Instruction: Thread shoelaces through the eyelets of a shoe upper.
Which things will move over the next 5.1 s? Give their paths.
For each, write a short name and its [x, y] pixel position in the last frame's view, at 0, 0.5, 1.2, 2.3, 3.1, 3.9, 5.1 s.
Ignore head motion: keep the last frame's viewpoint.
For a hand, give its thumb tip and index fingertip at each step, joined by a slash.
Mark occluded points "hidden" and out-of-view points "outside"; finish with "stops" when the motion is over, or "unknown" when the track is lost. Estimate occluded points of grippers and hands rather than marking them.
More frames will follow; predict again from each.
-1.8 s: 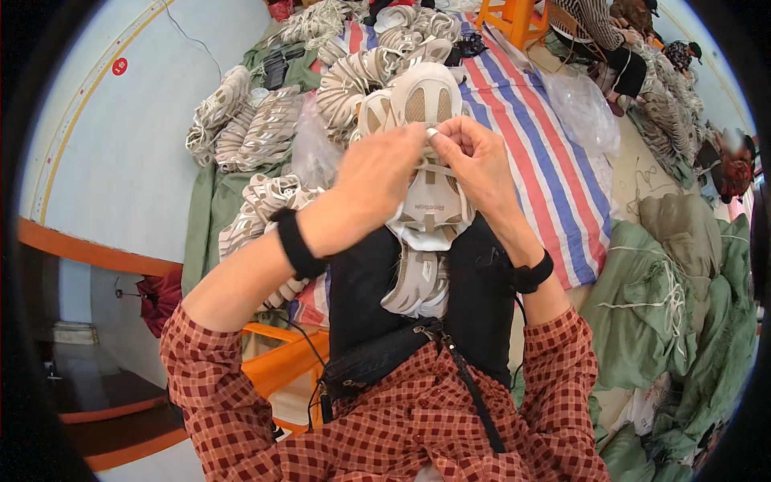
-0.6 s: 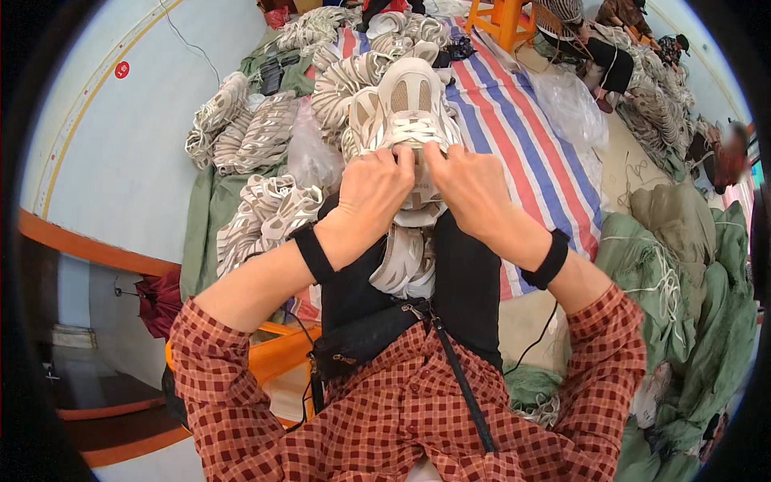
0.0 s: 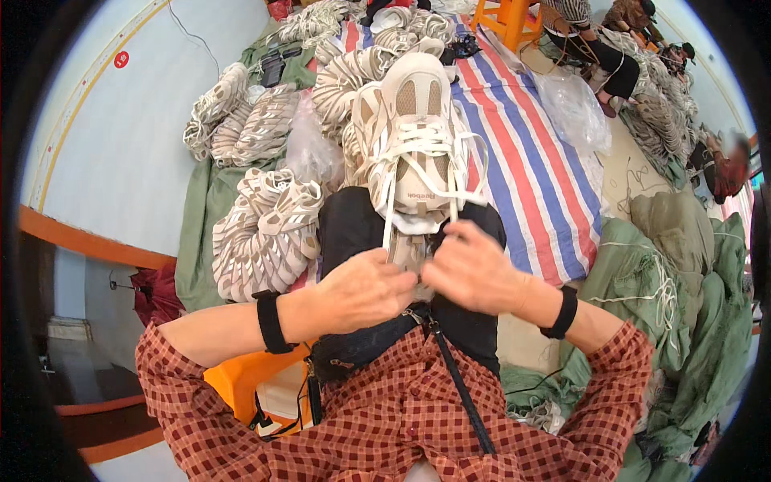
white flat shoelace: [422, 151] [431, 133] [391, 143] [385, 130] [418, 136] [422, 135] [419, 127]
left hand: [390, 299]/[390, 296] [429, 120]/[424, 118] [401, 231]/[406, 228] [392, 180]/[391, 172] [410, 157]/[407, 142] stops
right hand: [443, 275]/[439, 270] [461, 196]/[452, 186] [440, 164]/[436, 161] [409, 109]/[411, 111] [454, 183]/[453, 176] [442, 166]/[438, 149] [448, 163]/[442, 135]

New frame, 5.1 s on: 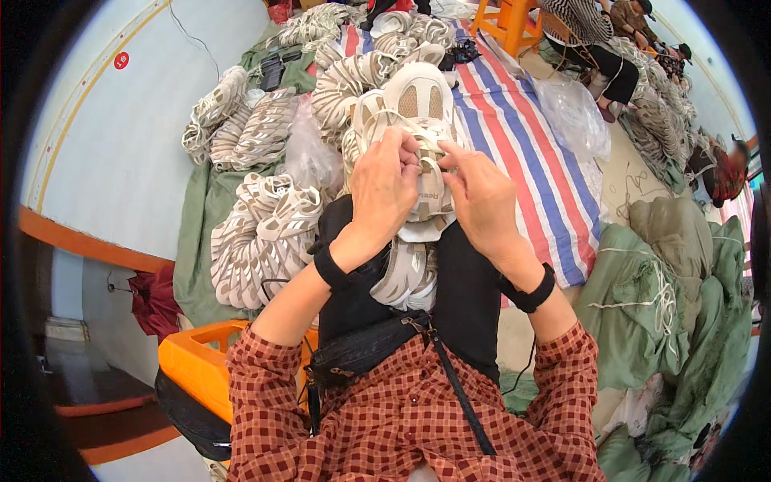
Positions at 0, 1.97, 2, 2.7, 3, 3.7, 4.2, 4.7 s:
white flat shoelace: [422, 137] [422, 156] [425, 156] [420, 161] [430, 165] [418, 158] [414, 156] [435, 166]
left hand: [410, 164]/[409, 147] [385, 243]/[391, 235] [389, 205]/[388, 191] [381, 211]/[377, 208] [391, 193]/[387, 187] [397, 205]/[379, 174] [403, 230]/[405, 208] [407, 245]/[421, 229]
right hand: [451, 175]/[445, 146] [503, 240]/[498, 229] [500, 230]/[495, 218] [465, 228]/[460, 244] [579, 240]/[574, 231] [458, 165]/[451, 144] [459, 133]/[448, 112] [554, 148]/[553, 139]

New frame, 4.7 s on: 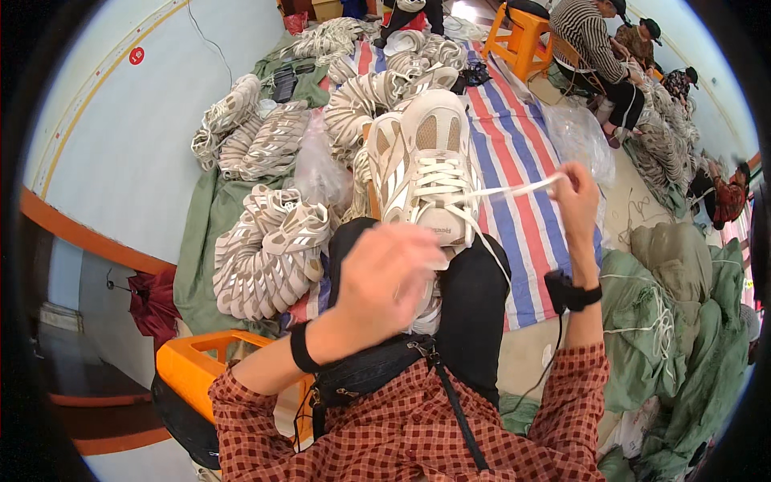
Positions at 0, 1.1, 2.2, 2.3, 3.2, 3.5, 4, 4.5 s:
white flat shoelace: [446, 190] [430, 196] [443, 194] [442, 195] [443, 193] [442, 191] [433, 191] [432, 198]
left hand: [420, 270]/[436, 257] [233, 261]/[227, 262] [401, 226]/[406, 207] [370, 211]/[377, 196] [419, 219]/[428, 198] [421, 212]/[422, 202] [369, 203]/[361, 197] [387, 224]/[382, 206]
right hand: [562, 177]/[562, 168] [488, 246]/[489, 231] [477, 222]/[483, 206] [483, 227]/[489, 214] [471, 237]/[474, 226] [474, 206]/[477, 203] [454, 223]/[463, 207] [476, 223]/[479, 217]

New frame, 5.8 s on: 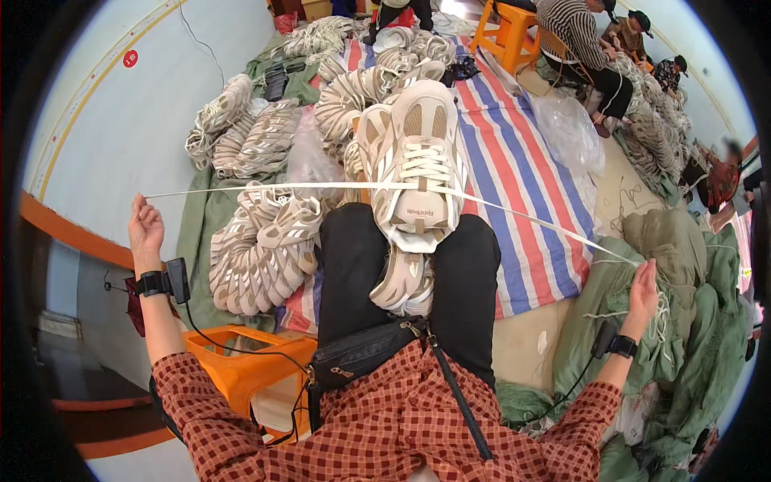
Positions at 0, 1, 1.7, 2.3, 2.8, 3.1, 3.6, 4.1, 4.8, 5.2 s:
white flat shoelace: [423, 176] [426, 174] [425, 175] [420, 167] [425, 166] [427, 158] [419, 176] [434, 173] stops
left hand: [139, 193]/[143, 183] [385, 187]/[384, 183] [388, 204]/[388, 181] [385, 186]/[379, 168] [387, 176]/[382, 172] [372, 182]/[376, 180] [369, 176]/[378, 163] [371, 188]/[372, 192] [391, 211]/[395, 200] [430, 222]/[434, 206]
right hand: [654, 271]/[653, 260] [468, 192]/[466, 186] [465, 202]/[468, 185] [454, 203]/[452, 189] [421, 211]/[418, 194] [404, 189]/[409, 190] [498, 318]/[488, 327] [459, 270]/[454, 252] [556, 274]/[552, 278] [507, 230]/[500, 220]

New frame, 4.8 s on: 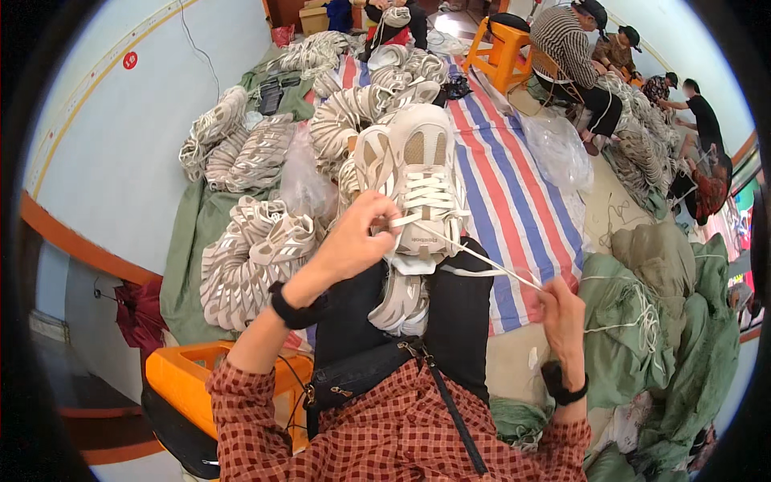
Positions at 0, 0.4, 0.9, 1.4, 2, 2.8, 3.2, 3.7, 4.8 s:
white flat shoelace: [429, 205] [430, 202] [427, 199] [436, 210] [423, 208] [423, 205] [430, 205] [425, 207] [413, 196]
left hand: [391, 234]/[394, 223] [429, 245]/[432, 229] [442, 239]/[439, 234] [316, 291]/[339, 270] [290, 254]/[286, 239] [201, 210]/[206, 199] [143, 182]/[147, 170] [400, 268]/[411, 254] [381, 232]/[380, 228]
right hand: [548, 292]/[544, 296] [501, 252]/[495, 242] [474, 226]/[476, 220] [484, 247]/[482, 247] [457, 268]/[465, 254] [620, 260]/[620, 250] [643, 233]/[640, 226] [467, 230]/[468, 226] [427, 206]/[434, 202]

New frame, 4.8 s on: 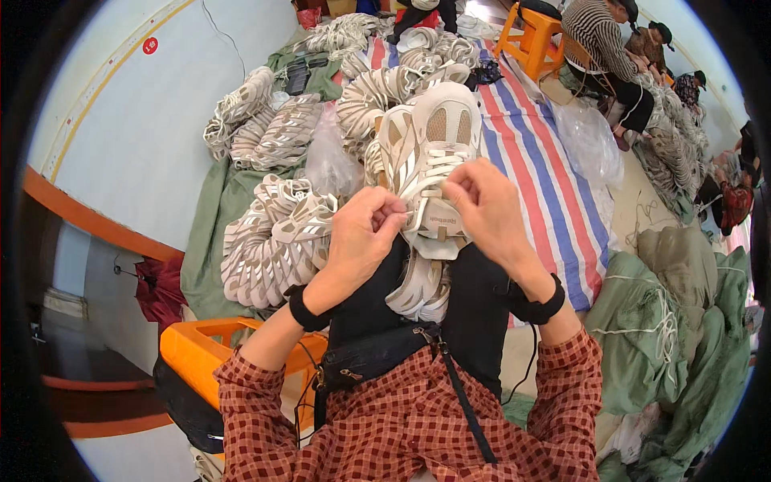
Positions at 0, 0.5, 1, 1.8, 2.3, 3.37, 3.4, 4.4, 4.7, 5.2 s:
white flat shoelace: [435, 178] [441, 173] [445, 180] [448, 181] [431, 187] [450, 193] [445, 190] stops
left hand: [400, 215]/[399, 211] [414, 198]/[411, 200] [422, 220]/[414, 207] [405, 221]/[418, 210] [434, 281]/[439, 276] [456, 281]/[460, 260] [438, 241]/[440, 214] [448, 258]/[451, 248] [461, 240]/[465, 252] [458, 221]/[467, 233]
right hand: [449, 190]/[457, 186] [454, 185]/[457, 188] [456, 227]/[470, 220] [501, 200]/[512, 185] [466, 219]/[472, 203] [431, 297]/[429, 291] [426, 294]/[428, 291] [488, 244]/[491, 237] [471, 239]/[481, 234] [478, 240]/[476, 233]

